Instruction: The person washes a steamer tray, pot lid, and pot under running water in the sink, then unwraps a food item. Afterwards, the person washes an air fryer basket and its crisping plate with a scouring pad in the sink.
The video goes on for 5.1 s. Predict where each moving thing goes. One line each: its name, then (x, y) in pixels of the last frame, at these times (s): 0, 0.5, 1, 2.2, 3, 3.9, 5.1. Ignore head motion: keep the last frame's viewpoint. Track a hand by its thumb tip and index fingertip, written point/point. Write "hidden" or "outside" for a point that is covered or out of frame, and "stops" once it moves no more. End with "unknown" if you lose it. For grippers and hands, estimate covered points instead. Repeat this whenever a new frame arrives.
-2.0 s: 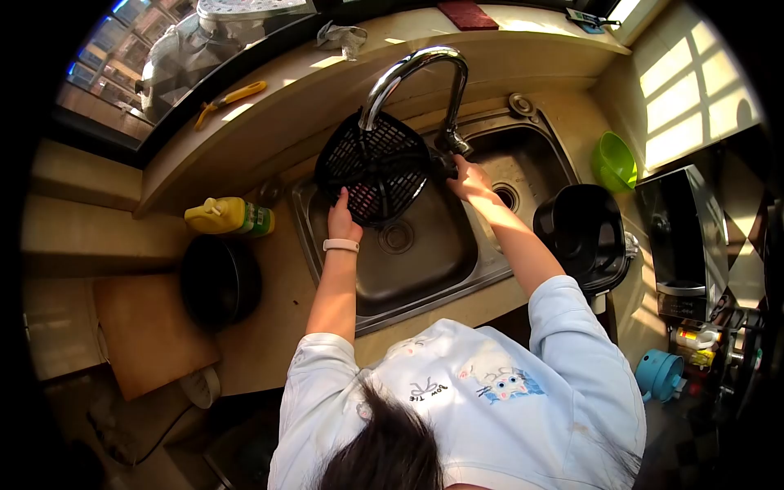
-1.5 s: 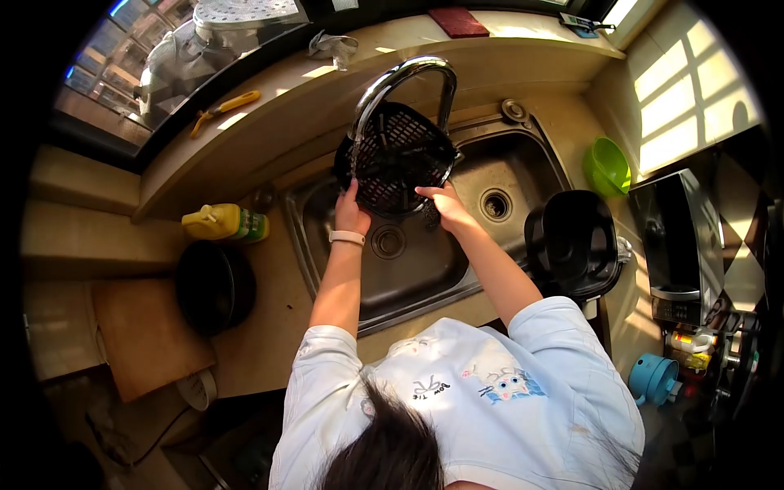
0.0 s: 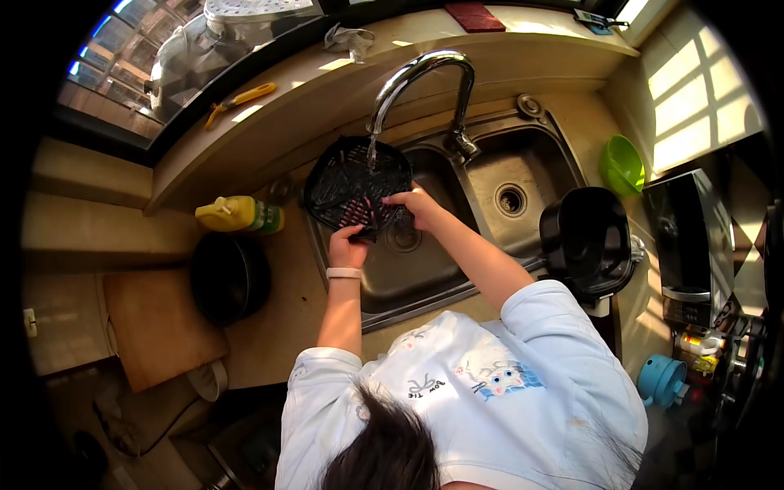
black perforated crisping plate: (358, 186) (410, 189) (429, 170) (345, 169) (382, 184) (380, 202) (338, 198)
left hand: (356, 227)/(356, 209) (358, 184)/(366, 181) (380, 177)/(384, 176) (318, 194)/(327, 186) (351, 203)/(333, 205) (380, 227)/(383, 194) (316, 230)/(305, 221)
right hand: (390, 190)/(390, 178) (442, 206)/(439, 194) (463, 182)/(465, 158) (378, 192)/(390, 185) (414, 198)/(411, 193) (417, 213)/(406, 199) (378, 186)/(384, 193)

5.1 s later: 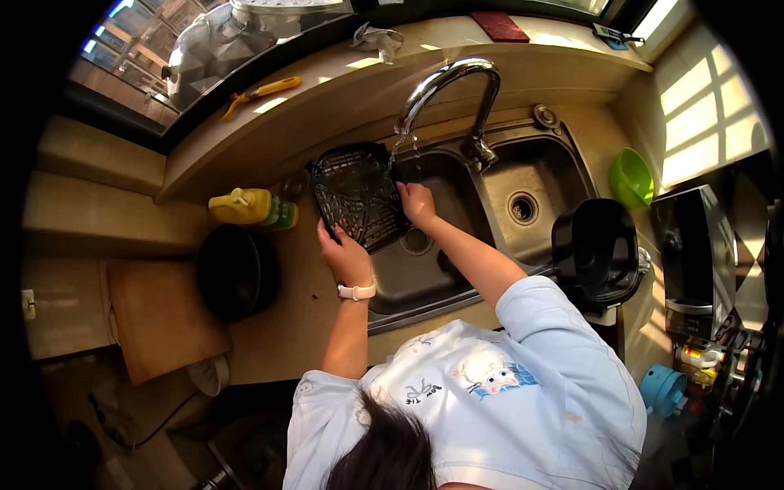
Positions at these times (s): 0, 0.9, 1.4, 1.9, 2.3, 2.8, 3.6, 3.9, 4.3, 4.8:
black perforated crisping plate: (358, 196) (352, 203) (365, 198) (360, 175) (366, 178) (403, 159) (441, 173) (436, 185) (403, 196) (412, 187)
left hand: (336, 227)/(325, 218) (336, 233)/(322, 226) (351, 225)/(338, 217) (348, 213)/(330, 205) (346, 204)/(342, 188) (379, 196)/(381, 191) (391, 184)/(385, 171) (388, 166)/(391, 165) (366, 191)/(372, 194) (376, 200)/(385, 194)
right hand: (397, 187)/(403, 195) (383, 188)/(383, 186) (403, 198)/(402, 200) (403, 194)/(394, 191) (417, 165)/(407, 166) (443, 173)/(437, 173) (485, 184)/(476, 186) (479, 188)/(471, 190) (429, 220)/(432, 201) (449, 188)/(447, 185)

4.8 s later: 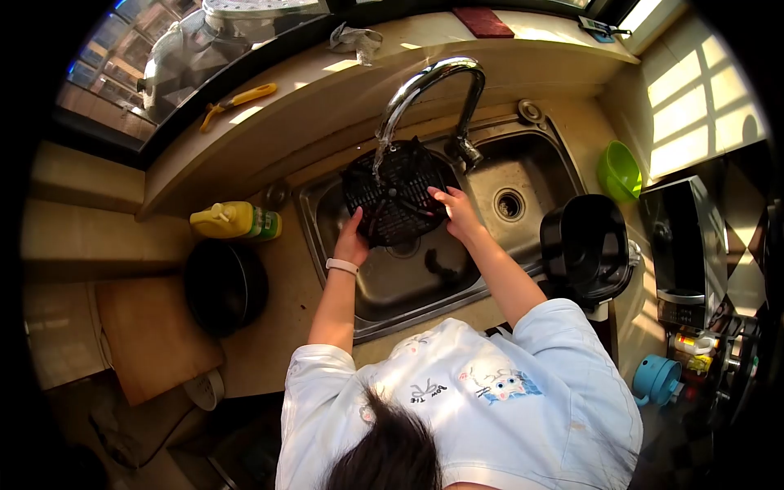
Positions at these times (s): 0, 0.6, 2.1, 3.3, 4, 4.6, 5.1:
black perforated crisping plate: (396, 192) (346, 202) (420, 194) (398, 201) (395, 155) (404, 202) (361, 231)
left hand: (359, 208)/(368, 201) (328, 226)/(326, 217) (389, 191)/(373, 189) (349, 203)/(358, 201) (376, 196)/(374, 191) (367, 235)/(370, 226) (351, 263)/(343, 259)
right hand: (434, 192)/(432, 188) (390, 168)/(389, 181) (445, 197)/(447, 185) (364, 223)/(365, 187) (433, 165)/(433, 158) (442, 211)/(436, 209) (467, 170)/(461, 164)

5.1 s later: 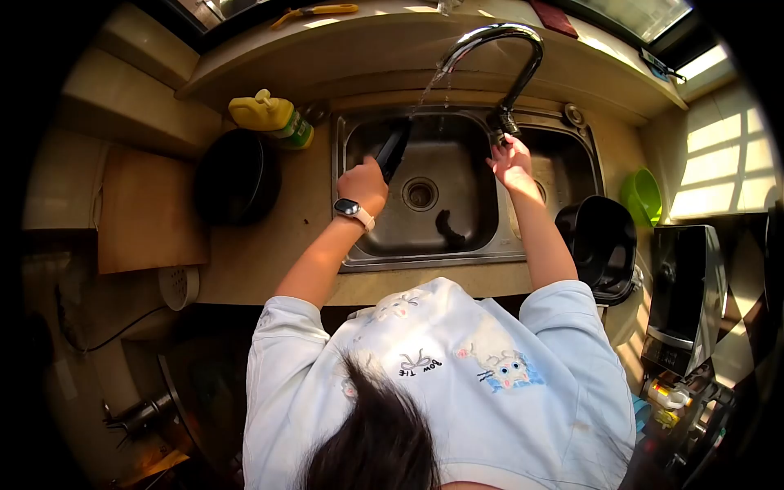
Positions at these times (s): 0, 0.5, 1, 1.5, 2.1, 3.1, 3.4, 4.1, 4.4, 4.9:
black perforated crisping plate: (393, 149) (354, 209) (250, 279) (242, 261) stops
black air fryer basket with white handle: (599, 247) (599, 247) (599, 247) (599, 247) (599, 247) (479, 201) (461, 190) (457, 173) (426, 163) (414, 172)
left hand: (374, 177)/(367, 171) (330, 259)/(326, 242) (237, 313)/(240, 313) (242, 287)/(244, 290) (245, 283)/(240, 289) (347, 229)/(345, 223) (316, 240)/(316, 237) (339, 239)/(345, 241) (417, 208)/(430, 214) (383, 204)/(393, 214)
right hand: (506, 134)/(500, 132) (509, 124)/(493, 124) (514, 186)/(504, 185) (543, 299)/(537, 295) (595, 311)/(598, 305) (532, 243)/(538, 241) (516, 215)/(520, 206) (498, 198)/(506, 199) (433, 209)/(433, 209) (440, 258)/(440, 260)

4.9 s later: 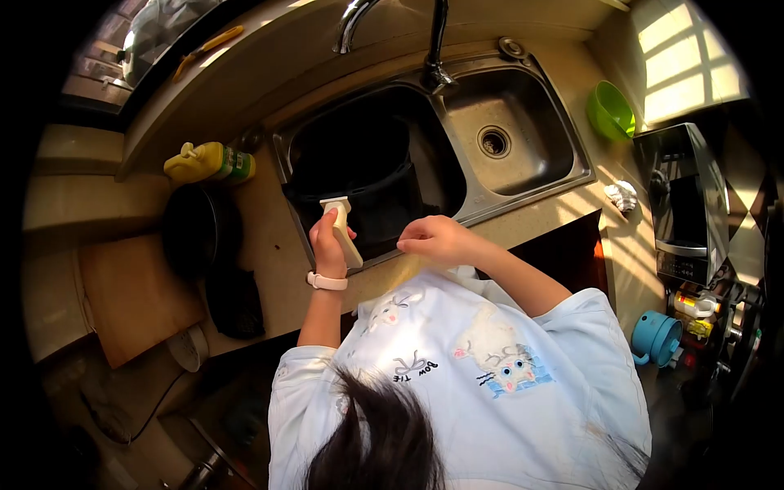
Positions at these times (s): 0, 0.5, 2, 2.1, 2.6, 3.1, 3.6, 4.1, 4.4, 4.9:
black air fryer basket with white handle: (353, 165) (339, 171) (377, 232) (387, 238) (356, 376) outside (339, 481) (321, 465) stops
left hand: (331, 210)/(346, 216) (282, 261)/(289, 253) (282, 298)/(312, 300) (300, 308)/(324, 316) (362, 441)/(355, 446) outside (339, 473)/(339, 478) (328, 453)/(324, 458) stops
right hand: (403, 247)/(407, 246) (505, 215)/(495, 216) (453, 160)/(443, 159) (445, 175)/(436, 173) (374, 252)/(362, 252) (414, 305)/(414, 310) (465, 377)/(464, 378) (496, 407)/(492, 404) (495, 409)/(491, 405) (496, 400)/(494, 399)

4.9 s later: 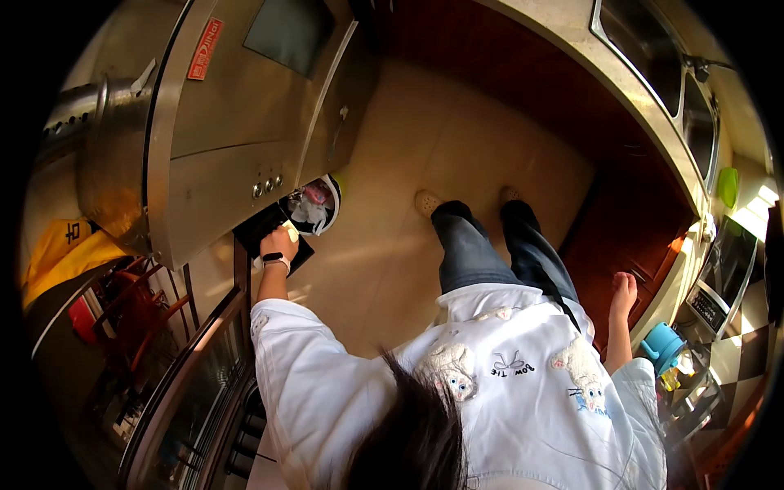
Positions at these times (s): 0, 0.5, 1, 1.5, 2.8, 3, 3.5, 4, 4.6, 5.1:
black air fryer basket with white handle: (271, 234) (266, 236) (268, 240) (270, 237) (696, 80) (721, 78) hidden hidden (702, 50) (706, 56)
left hand: (297, 234)/(284, 235) (288, 238)/(277, 236) (295, 240)/(281, 242) (297, 238)/(280, 239) (693, 120)/(677, 101) (719, 92)/(707, 82) unknown
right hand: (624, 272)/(618, 271) (623, 275)/(617, 277) (624, 262)/(618, 264) (628, 259)/(622, 258) (711, 133)/(715, 127) (710, 85)/(713, 75) (714, 82)/(713, 76) unknown

